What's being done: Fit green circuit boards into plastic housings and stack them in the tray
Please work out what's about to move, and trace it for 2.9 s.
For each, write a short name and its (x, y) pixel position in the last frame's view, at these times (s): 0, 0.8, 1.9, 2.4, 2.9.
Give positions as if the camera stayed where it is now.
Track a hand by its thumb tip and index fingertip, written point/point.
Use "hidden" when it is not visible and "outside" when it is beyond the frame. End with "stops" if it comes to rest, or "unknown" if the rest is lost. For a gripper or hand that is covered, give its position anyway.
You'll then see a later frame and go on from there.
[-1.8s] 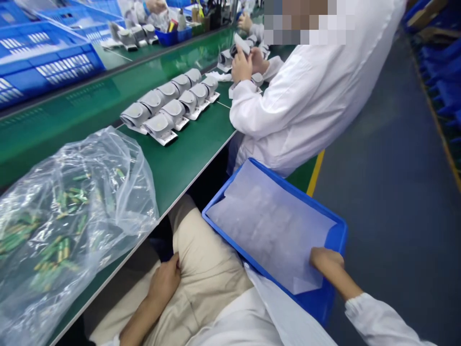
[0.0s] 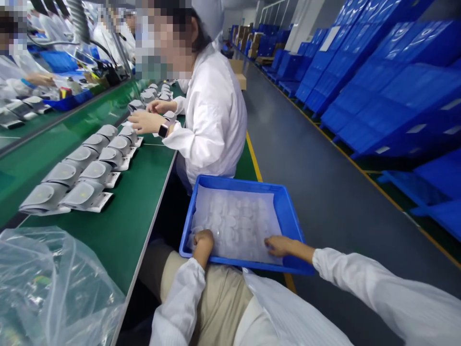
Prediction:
left hand: (209, 240)/(209, 236) (209, 241)/(210, 241) (206, 233)/(206, 226) (210, 254)/(208, 253) (206, 234)/(206, 232)

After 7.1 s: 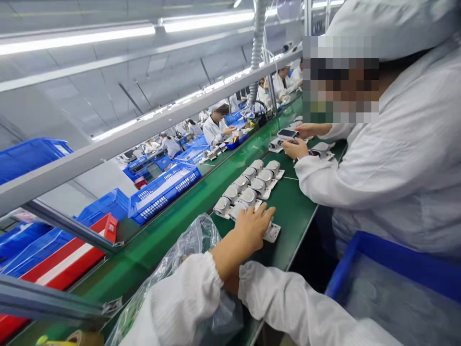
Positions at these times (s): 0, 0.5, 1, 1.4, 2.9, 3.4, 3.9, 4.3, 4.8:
white housing with gray cuff: (267, 228) (226, 217) (170, 269) (179, 269) (173, 267) (178, 263) (175, 264) (173, 265) (170, 264)
handful of green batteries: hidden hidden (207, 242) (170, 240) (182, 257) (183, 258) (185, 258) (185, 259) (179, 259)
left hand: (257, 241)/(272, 215) (221, 217)/(220, 207) (165, 266)/(159, 257) (181, 272)/(176, 260) (177, 264)/(170, 258) (182, 263)/(174, 256) unknown

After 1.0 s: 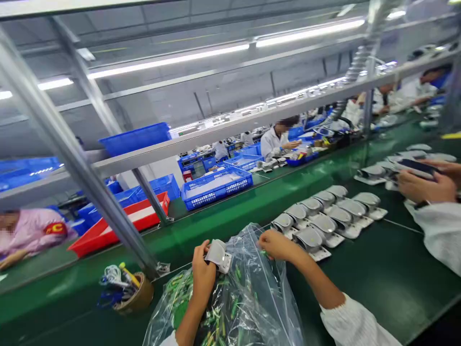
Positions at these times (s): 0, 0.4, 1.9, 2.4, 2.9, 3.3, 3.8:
white housing with gray cuff: (218, 256) (226, 261) (221, 256) (225, 255) (222, 254) stops
handful of green batteries: (262, 249) (233, 228) (231, 250) stops
left hand: (215, 251)/(210, 240) (231, 264)/(222, 250) (226, 255)/(219, 246) (229, 256)/(222, 247) unknown
right hand: (252, 237)/(267, 247) (225, 221)/(232, 233) (230, 251)/(228, 249) (235, 259)/(235, 260) (242, 256)/(233, 245) (247, 269)/(231, 254) (233, 250)/(232, 250)

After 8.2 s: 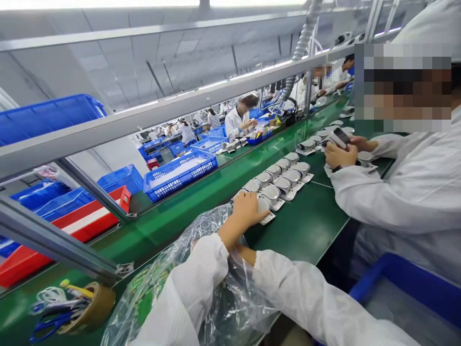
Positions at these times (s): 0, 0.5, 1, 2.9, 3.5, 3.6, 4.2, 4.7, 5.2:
white housing with gray cuff: (263, 208) (248, 218) (189, 213) (205, 226) (207, 223) (208, 222) (207, 223) (204, 224) (203, 225)
handful of green batteries: hidden hidden (199, 240) hidden hidden (215, 219) (221, 209) (216, 222) (215, 228)
left hand: (267, 213)/(257, 202) (249, 220)/(239, 213) (192, 208)/(190, 208) (205, 220)/(202, 217) (205, 217)/(204, 216) unknown

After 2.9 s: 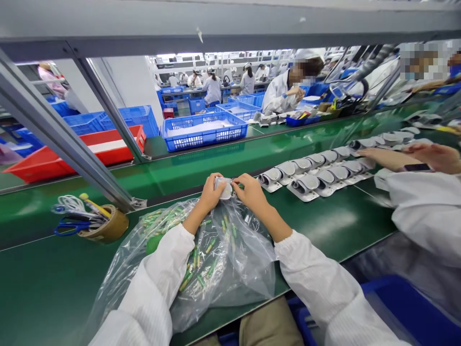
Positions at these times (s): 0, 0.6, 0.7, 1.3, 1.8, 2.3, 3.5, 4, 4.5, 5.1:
handful of green batteries: hidden hidden (234, 184) (246, 176) (238, 187) (234, 192) (232, 187) stops
right hand: (232, 183)/(230, 184) (232, 189)/(231, 191) (232, 192)/(230, 192) (240, 179)/(237, 172) (232, 187)/(232, 184) (228, 193)/(226, 192) (234, 178)/(239, 179) (227, 191)/(226, 193) (225, 195)/(231, 178) (226, 195)/(225, 187)

